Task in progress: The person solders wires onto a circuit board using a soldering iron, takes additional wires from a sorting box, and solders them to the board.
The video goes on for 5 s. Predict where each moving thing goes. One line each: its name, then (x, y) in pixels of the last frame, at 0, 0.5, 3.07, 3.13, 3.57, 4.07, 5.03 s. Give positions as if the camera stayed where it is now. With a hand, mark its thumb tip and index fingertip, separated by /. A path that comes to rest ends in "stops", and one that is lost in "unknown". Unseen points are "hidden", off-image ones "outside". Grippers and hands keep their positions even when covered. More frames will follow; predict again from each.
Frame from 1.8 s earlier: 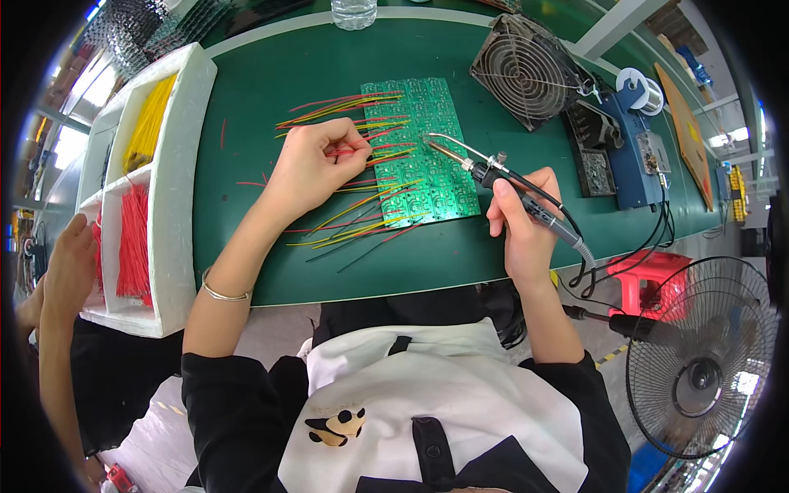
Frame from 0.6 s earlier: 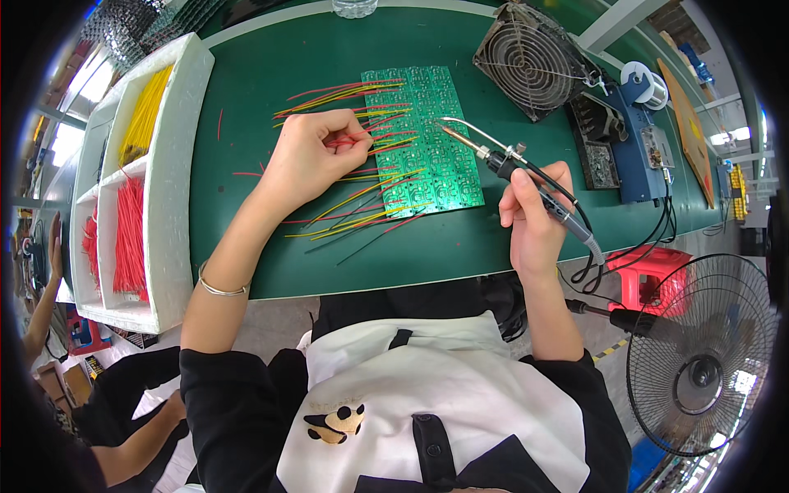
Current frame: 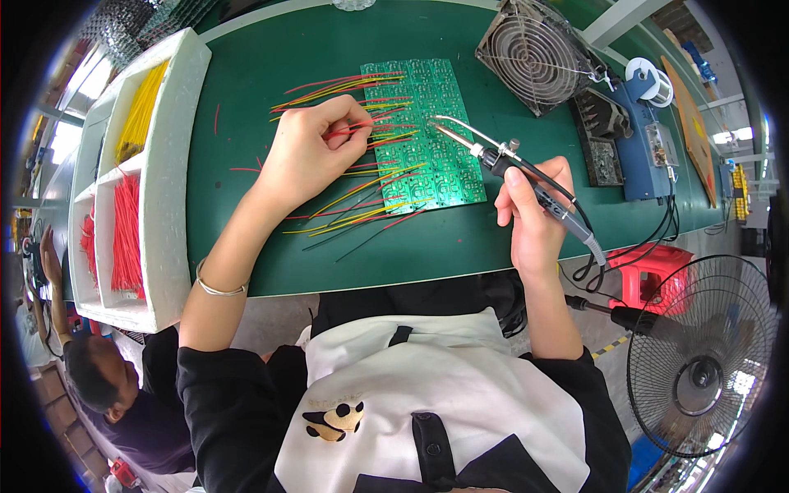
small bunch of short red wires: (351, 128) (356, 118) (365, 132) (364, 132) (367, 133) (374, 136) (376, 137)
left hand: (361, 133)/(360, 130) (368, 118)/(369, 115) (381, 133)/(375, 130) stops

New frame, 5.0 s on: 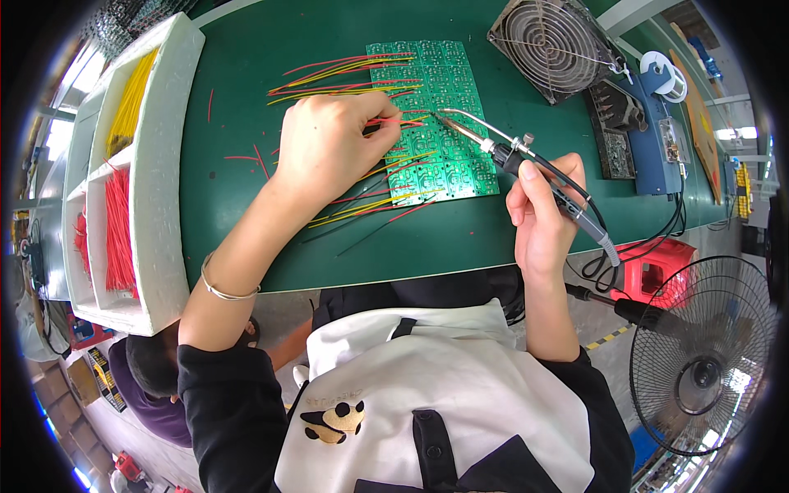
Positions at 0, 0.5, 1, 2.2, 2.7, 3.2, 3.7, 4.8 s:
soldering iron with solder feed tube: (517, 163) (519, 161) (515, 161) (576, 167) (554, 173) (552, 177) (549, 181) (518, 195)
small bunch of short red wires: (382, 121) (382, 121) (381, 118) (388, 147) (386, 138) (377, 134) (380, 143) (382, 139)
left hand: (387, 123)/(385, 116) (388, 122)/(386, 115) (390, 119)/(388, 113) (379, 151)/(385, 145) (387, 142)/(398, 131) (382, 138)/(388, 130) (388, 146)/(393, 139) (388, 144)/(393, 137)
right hand: (525, 163)/(543, 176) (529, 163)/(544, 175) (524, 163)/(541, 173) (580, 169)/(582, 181) (562, 176)/(568, 186) unknown

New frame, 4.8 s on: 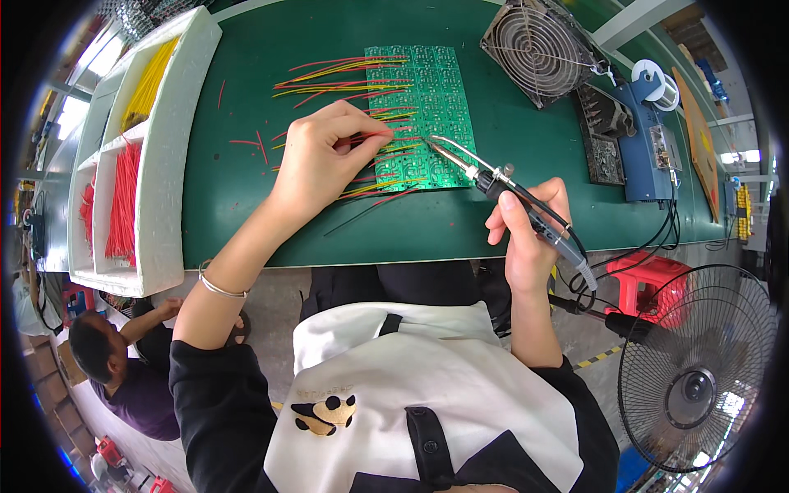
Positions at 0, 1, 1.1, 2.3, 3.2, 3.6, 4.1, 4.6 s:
soldering iron with solder feed tube: (499, 190) (575, 170) (576, 170) (533, 184) (528, 185) (518, 199) (515, 203) (505, 207)
left hand: (379, 138)/(384, 132) (365, 139)/(371, 128) (369, 153)/(376, 142) (388, 154)/(395, 148) (382, 153)/(384, 149) (383, 155)/(386, 150) (383, 159)/(386, 154) (378, 161)/(386, 154)
right hand: (505, 194)/(522, 202) (582, 176)/(585, 190) (582, 176)/(585, 189) (536, 195)/(549, 200) (532, 196)/(547, 201) (523, 208)/(541, 214) (520, 211)/(539, 217) (507, 214)/(531, 218)

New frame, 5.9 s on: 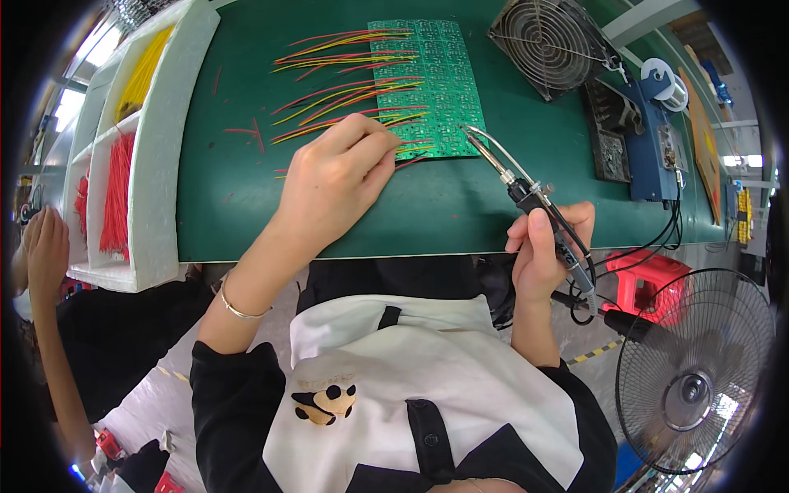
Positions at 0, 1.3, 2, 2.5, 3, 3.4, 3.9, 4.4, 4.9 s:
soldering iron with solder feed tube: (530, 200) (568, 154) (577, 153) (572, 152) stops
small bunch of short red wires: hidden hidden hidden hidden (86, 228) (81, 244) (80, 245) (46, 232) (226, 104)
left hand: (384, 153)/(389, 146) (399, 197)/(406, 176) (106, 280)/(103, 269) (100, 209)/(92, 208) (86, 229)/(83, 231) (78, 244)/(77, 246) (78, 249)/(80, 246) (48, 240)/(54, 234) (220, 116)/(212, 121)
right hand: (534, 210)/(553, 216) (581, 156)/(580, 179) (586, 158)/(584, 179) (585, 155)/(580, 177) (587, 156)/(582, 180) (585, 156)/(580, 178) (583, 154)/(579, 175) (580, 157)/(581, 176) (575, 161)/(580, 175)

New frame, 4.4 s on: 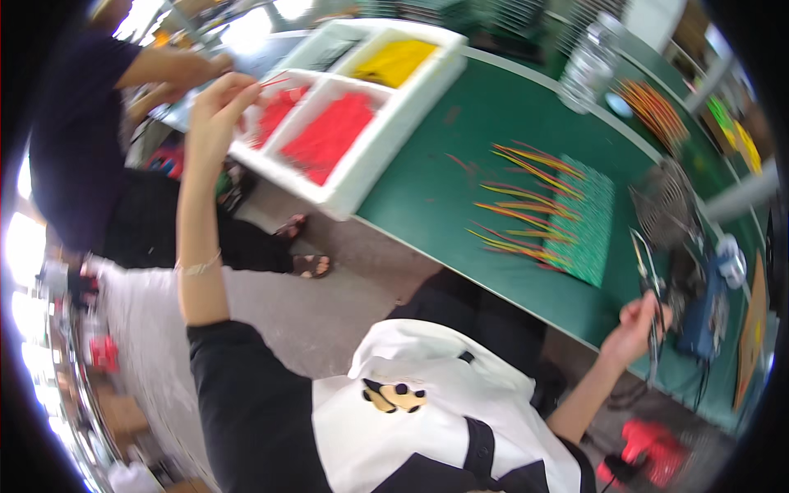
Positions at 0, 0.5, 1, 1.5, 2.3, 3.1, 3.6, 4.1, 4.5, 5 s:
soldering iron with solder feed tube: (650, 290) (648, 292) (647, 292) (661, 281) (664, 261) (648, 245) (646, 247) (640, 248) (636, 250) (632, 250)
green circuit board panel with attached wires: (579, 218) (579, 218) (579, 218) (579, 218) (582, 225) (582, 235) stops
small bunch of short red wires: (269, 83) (468, 134) (473, 145) (479, 142) (472, 143) stops
left hand: (266, 89)/(271, 92) (457, 139)/(449, 137) (458, 139)/(453, 134) (466, 123)/(460, 120) (580, 162)/(582, 161) (579, 182)/(587, 180) (569, 170)/(576, 169) (583, 189)/(583, 185) (580, 193)/(583, 191) (580, 194)/(583, 192)
right hand: (655, 296)/(650, 310) (651, 297)/(650, 308) (652, 297)/(650, 309) (663, 282)/(664, 295) (663, 260)/(668, 273) (649, 243)/(651, 256) (647, 247)/(650, 259) (643, 246)/(645, 261) (636, 246)/(640, 260) (632, 246)/(636, 261)

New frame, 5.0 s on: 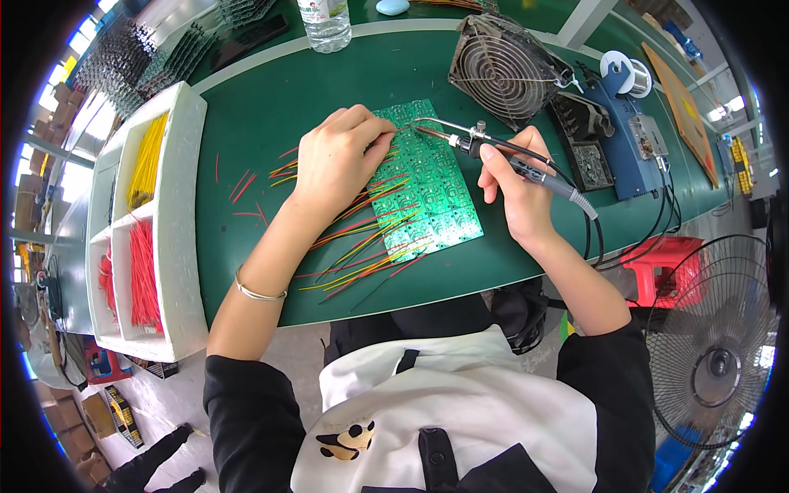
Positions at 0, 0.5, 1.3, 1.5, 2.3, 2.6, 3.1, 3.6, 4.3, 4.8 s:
soldering iron with solder feed tube: (488, 150) (489, 150) (491, 150) (499, 147) (530, 134) (530, 134) (522, 141) (536, 154) (503, 188) hidden
left hand: (385, 136)/(387, 132) (386, 137)/(386, 134) (387, 137)/(386, 133) (387, 137)/(387, 133) (351, 160)/(340, 140) (206, 226)/(209, 215) (238, 204)/(233, 204) (385, 149)/(385, 143) (389, 162)/(390, 156) (390, 164)/(392, 157)

